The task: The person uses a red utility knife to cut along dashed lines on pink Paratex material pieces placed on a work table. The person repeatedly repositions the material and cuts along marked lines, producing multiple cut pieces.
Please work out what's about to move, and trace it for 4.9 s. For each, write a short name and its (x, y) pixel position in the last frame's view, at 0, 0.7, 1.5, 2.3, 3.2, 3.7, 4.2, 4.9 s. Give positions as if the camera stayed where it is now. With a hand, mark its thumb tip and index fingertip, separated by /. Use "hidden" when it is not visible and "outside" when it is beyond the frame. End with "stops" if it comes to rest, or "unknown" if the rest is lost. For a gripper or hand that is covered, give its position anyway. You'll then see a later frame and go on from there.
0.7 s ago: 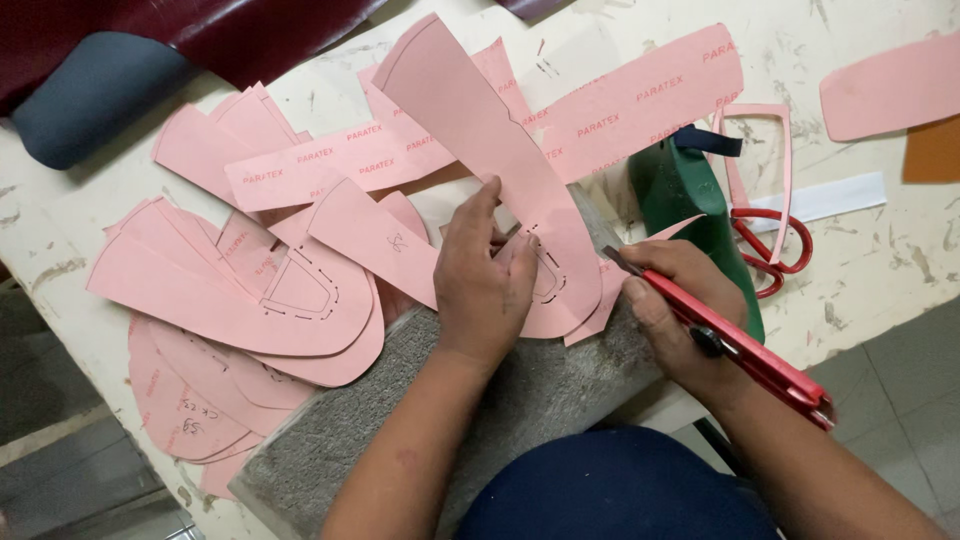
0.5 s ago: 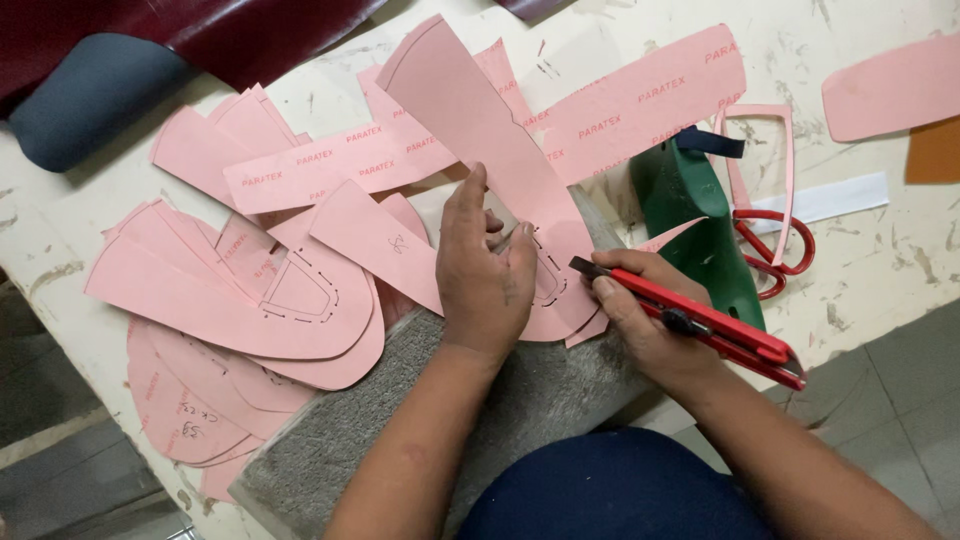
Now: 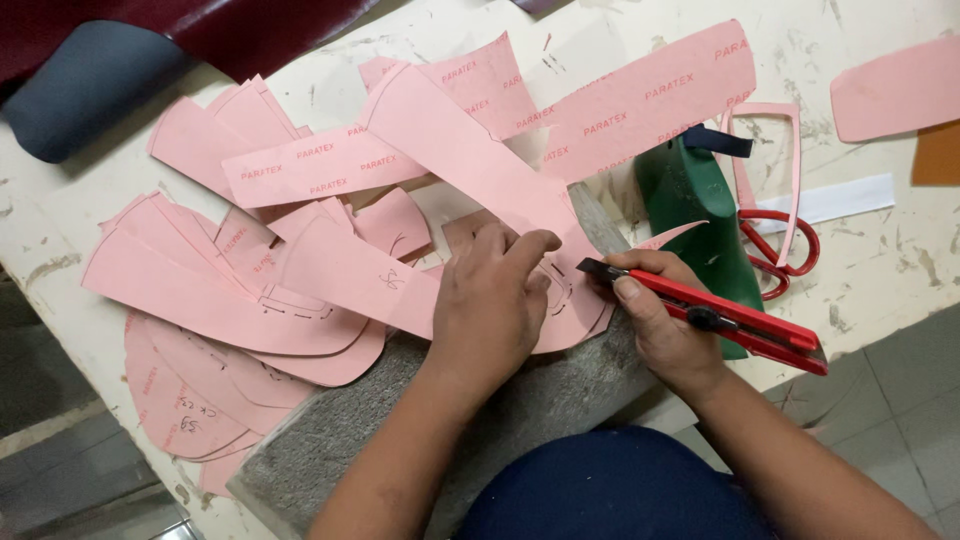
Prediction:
red utility knife: (705, 315) (684, 319) (692, 307) (656, 341) (652, 346) (641, 355) (647, 348) (676, 344)
pink U-shaped pattern piece: (518, 202) (521, 183) (507, 190) (504, 196) (502, 198) (501, 200) (493, 227) (488, 239)
left hand: (534, 287)/(550, 245) (539, 255)/(534, 211) (541, 262)/(533, 220) (542, 260)/(533, 224) (546, 253)/(530, 250) (542, 252)/(524, 255) (543, 272)/(536, 264) (531, 283)/(529, 272)
right hand: (625, 284)/(615, 262) (603, 285)/(600, 259) (606, 271)/(602, 251) (589, 290)/(590, 265) (590, 290)/(593, 274) (586, 295)/(595, 278) (590, 295)/(598, 279) (603, 301)/(606, 283)

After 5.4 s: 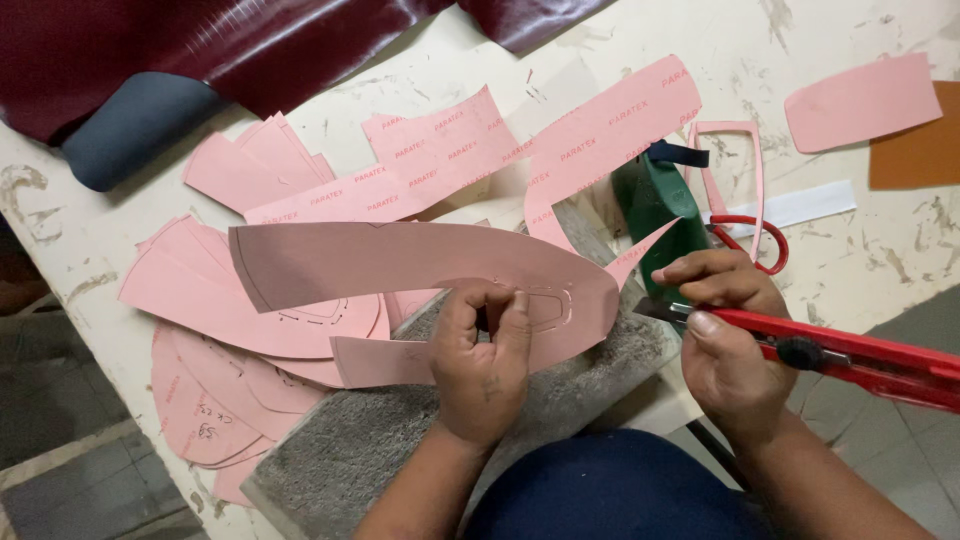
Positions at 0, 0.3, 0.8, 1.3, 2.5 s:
red utility knife: (810, 349) (754, 328) (675, 505) (623, 441) (743, 370)
pink U-shaped pattern piece: (473, 262) (475, 262) (487, 330) (515, 267) (558, 241)
left hand: (521, 300)/(511, 296) (528, 312)/(512, 304) (556, 402)/(454, 320) (519, 302)/(502, 274) (537, 275)/(518, 243)
right hand: (700, 324)/(699, 303) (654, 325)/(625, 298) (628, 386)/(631, 371) (626, 359)/(615, 320) (647, 323)/(648, 293)

